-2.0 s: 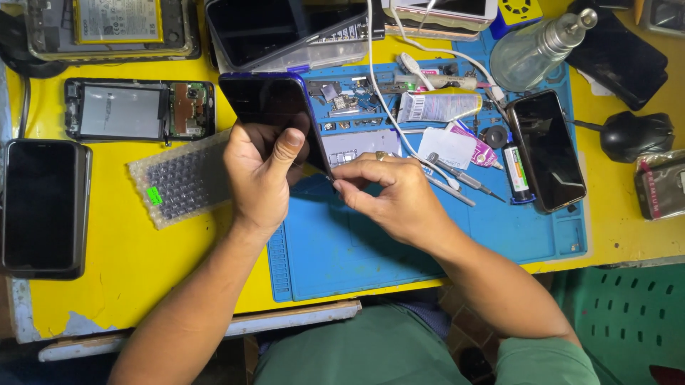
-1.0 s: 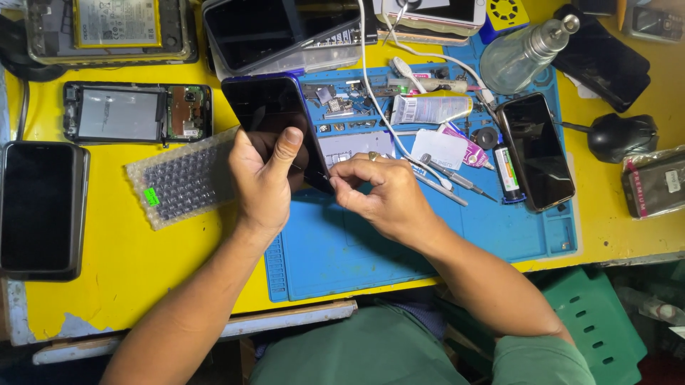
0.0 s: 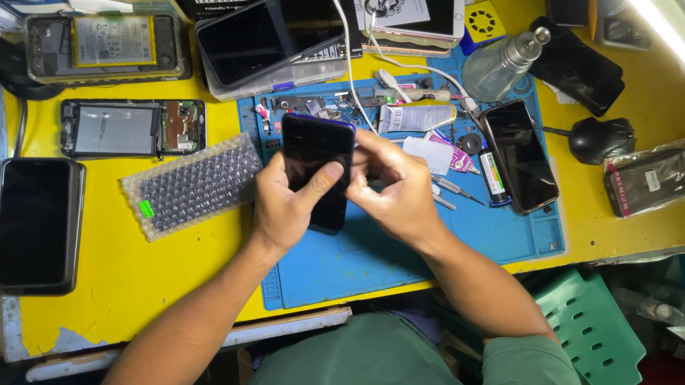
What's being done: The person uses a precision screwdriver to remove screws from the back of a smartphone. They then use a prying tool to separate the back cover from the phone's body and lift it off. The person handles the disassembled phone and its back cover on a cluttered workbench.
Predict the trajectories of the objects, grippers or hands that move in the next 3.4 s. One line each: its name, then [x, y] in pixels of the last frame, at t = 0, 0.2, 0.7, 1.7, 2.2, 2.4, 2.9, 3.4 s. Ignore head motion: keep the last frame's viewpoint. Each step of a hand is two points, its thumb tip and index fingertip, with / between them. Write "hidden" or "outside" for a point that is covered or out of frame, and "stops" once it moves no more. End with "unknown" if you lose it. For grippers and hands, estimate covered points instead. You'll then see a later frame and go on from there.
black-screen smartphone: [318, 163] [325, 169] [325, 169] [321, 175] [334, 183] [340, 186] [353, 194] [330, 206]
left hand: [338, 162]/[320, 165] [347, 173]/[328, 172] [356, 199]/[309, 136] [333, 203]/[308, 139] unknown
right hand: [349, 169]/[346, 129] [359, 164]/[357, 120] [364, 160]/[361, 143] [366, 179]/[363, 167] [332, 198]/[317, 170] [343, 182]/[334, 165] [373, 208]/[349, 152] [357, 208]/[334, 171]

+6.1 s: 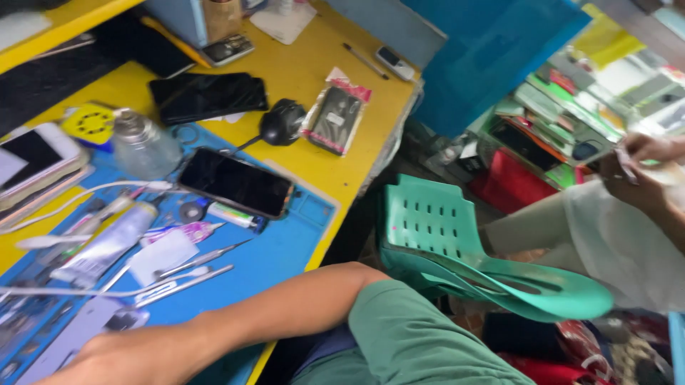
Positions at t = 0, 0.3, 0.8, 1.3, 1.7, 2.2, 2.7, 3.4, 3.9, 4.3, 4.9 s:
left hand: [33, 301]/outside outside outside outside outside outside outside outside outside outside outside

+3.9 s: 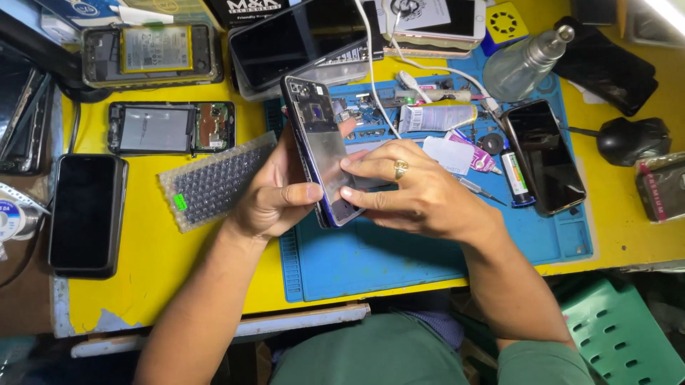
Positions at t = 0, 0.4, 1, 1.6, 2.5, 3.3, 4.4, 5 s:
black-screen smartphone: [318, 153] [317, 167] [312, 164] [353, 163] [353, 163] [359, 186] [360, 222] [362, 226]
blue-edged phone back cover: [325, 151] [324, 165] [319, 163] hidden hidden hidden hidden hidden
left hand: [317, 194]/[324, 109] [311, 217]/[339, 126] [311, 224]/[339, 127] [366, 199]/[353, 131] [350, 204]/[365, 145] [362, 237]/[360, 141] [335, 220]/[375, 203] [339, 226]/[371, 211]
right hand: [362, 217]/[344, 197] [370, 231]/[348, 209] [366, 223]/[345, 207] [382, 167]/[386, 125] [397, 158]/[392, 140] [381, 174]/[376, 127] [412, 220]/[399, 210] [412, 237]/[405, 225]

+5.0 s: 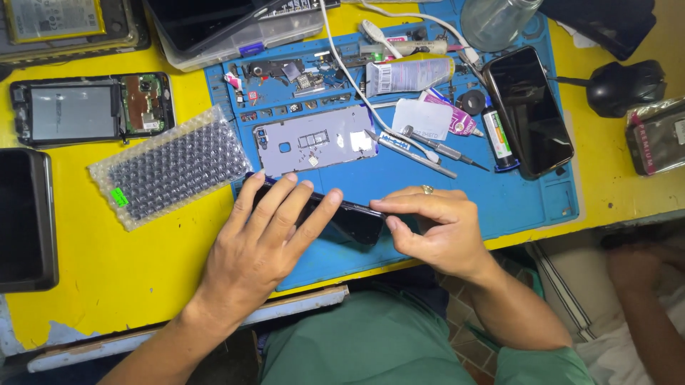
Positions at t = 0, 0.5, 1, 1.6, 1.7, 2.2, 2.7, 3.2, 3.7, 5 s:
black-screen smartphone: [326, 212] [327, 213] [321, 209] [312, 205] [309, 205] [324, 184] [311, 184] [312, 181] [294, 181] [301, 178]
blue-edged phone back cover: hidden hidden hidden hidden hidden [331, 184] [324, 176] [333, 171] [313, 176] [320, 175]
left hand: [299, 215]/[334, 194] [311, 226]/[333, 204] [322, 238]/[339, 217] [317, 230]/[323, 223] [313, 225]/[321, 218] [332, 242]/[309, 147] [328, 233]/[318, 151] [325, 229]/[312, 149] [306, 219]/[313, 155] [313, 209]/[321, 160]
right hand: [385, 218]/[377, 205] [390, 222]/[363, 204] [385, 220]/[351, 212] [364, 206]/[356, 206] [359, 205]/[347, 206] [339, 260]/[338, 141] [336, 250]/[327, 163] [347, 241]/[334, 164] [333, 271]/[324, 180] [352, 240]/[333, 192]

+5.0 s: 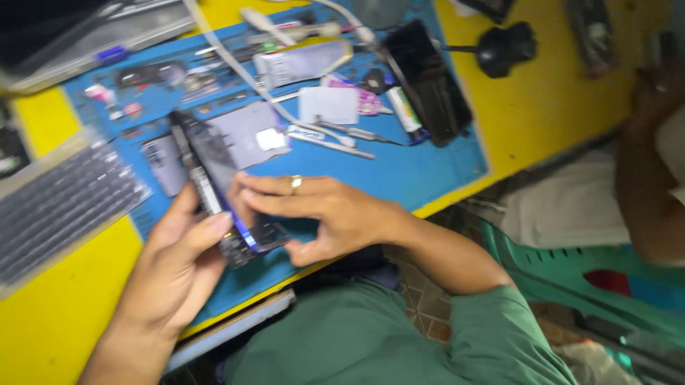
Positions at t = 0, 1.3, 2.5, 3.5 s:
blue-edged phone back cover: [230, 182] [234, 184] [237, 184] [244, 177]
left hand: [228, 220]/[231, 165] [232, 228]/[226, 161] [253, 236]/[195, 154] [237, 241]/[208, 166]
right hand: [284, 241]/[246, 198] [286, 242]/[246, 204] [276, 265]/[244, 189] [261, 208]/[240, 192]

